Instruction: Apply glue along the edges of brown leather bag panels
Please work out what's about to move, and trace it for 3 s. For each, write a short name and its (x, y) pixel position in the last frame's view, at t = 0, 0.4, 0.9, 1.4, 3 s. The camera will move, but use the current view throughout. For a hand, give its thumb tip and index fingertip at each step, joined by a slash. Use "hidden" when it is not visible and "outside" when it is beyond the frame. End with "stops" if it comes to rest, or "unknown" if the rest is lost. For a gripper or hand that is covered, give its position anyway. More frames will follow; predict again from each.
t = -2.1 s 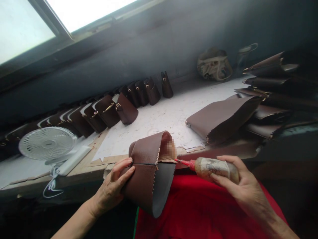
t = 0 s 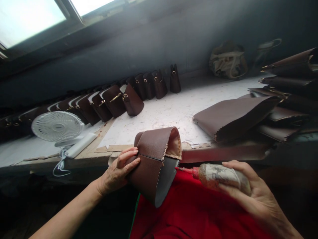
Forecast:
glue bottle with red nozzle: (221, 178) (221, 183) (220, 198) (222, 207) (227, 217)
left hand: (130, 167)/(139, 160) (134, 169)/(140, 159) (134, 167)/(140, 159) (133, 168)/(141, 161) (139, 172)/(136, 160)
right hand: (221, 181)/(224, 170) (220, 189)/(223, 175) (220, 199)/(223, 183) (220, 211)/(223, 194) (224, 220)/(226, 200)

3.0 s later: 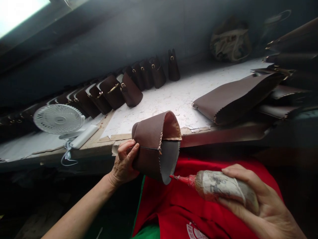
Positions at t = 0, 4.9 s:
brown leather bag body: (156, 145) (156, 129)
left hand: (141, 158)/(137, 145) (151, 98)/(146, 99)

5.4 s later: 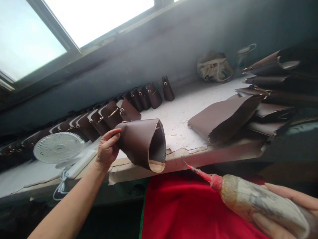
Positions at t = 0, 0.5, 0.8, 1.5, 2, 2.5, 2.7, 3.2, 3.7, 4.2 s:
glue bottle with red nozzle: hidden (237, 191) (211, 181) (195, 171) (195, 167) (196, 164) (199, 163) (205, 169) (211, 163) (222, 169)
brown leather bag body: (143, 143) (140, 153) (141, 147) (149, 144) (149, 144) (149, 142) (150, 133) (153, 133) (152, 137) (152, 144)
left hand: (121, 133)/(118, 129) (113, 149)/(110, 142) (115, 143)/(114, 136) (129, 131)/(130, 125) (129, 130)/(130, 124) (129, 126)/(130, 120) (128, 120)/(129, 114) (129, 118)/(130, 112) (130, 120)/(131, 113) (129, 124)/(131, 117)

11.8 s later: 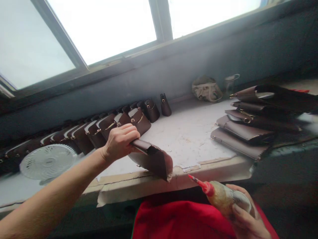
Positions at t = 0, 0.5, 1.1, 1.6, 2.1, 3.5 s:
glue bottle with red nozzle: (228, 200) (227, 201) (227, 201) (225, 199) (223, 198) (221, 199)
brown leather bag body: (150, 159) (148, 164) (150, 171) (153, 172) (154, 164) (144, 207)
left hand: (146, 143)/(134, 142) (132, 181)/(143, 137) (138, 192)/(134, 148) (138, 184)/(143, 160) (131, 172)/(147, 160) (118, 195)/(131, 192)
right hand: (234, 204)/(230, 186) (235, 203)/(232, 190) (230, 201)/(229, 189) (230, 200)/(229, 189) (228, 199)/(227, 188) (218, 202)/(224, 188)

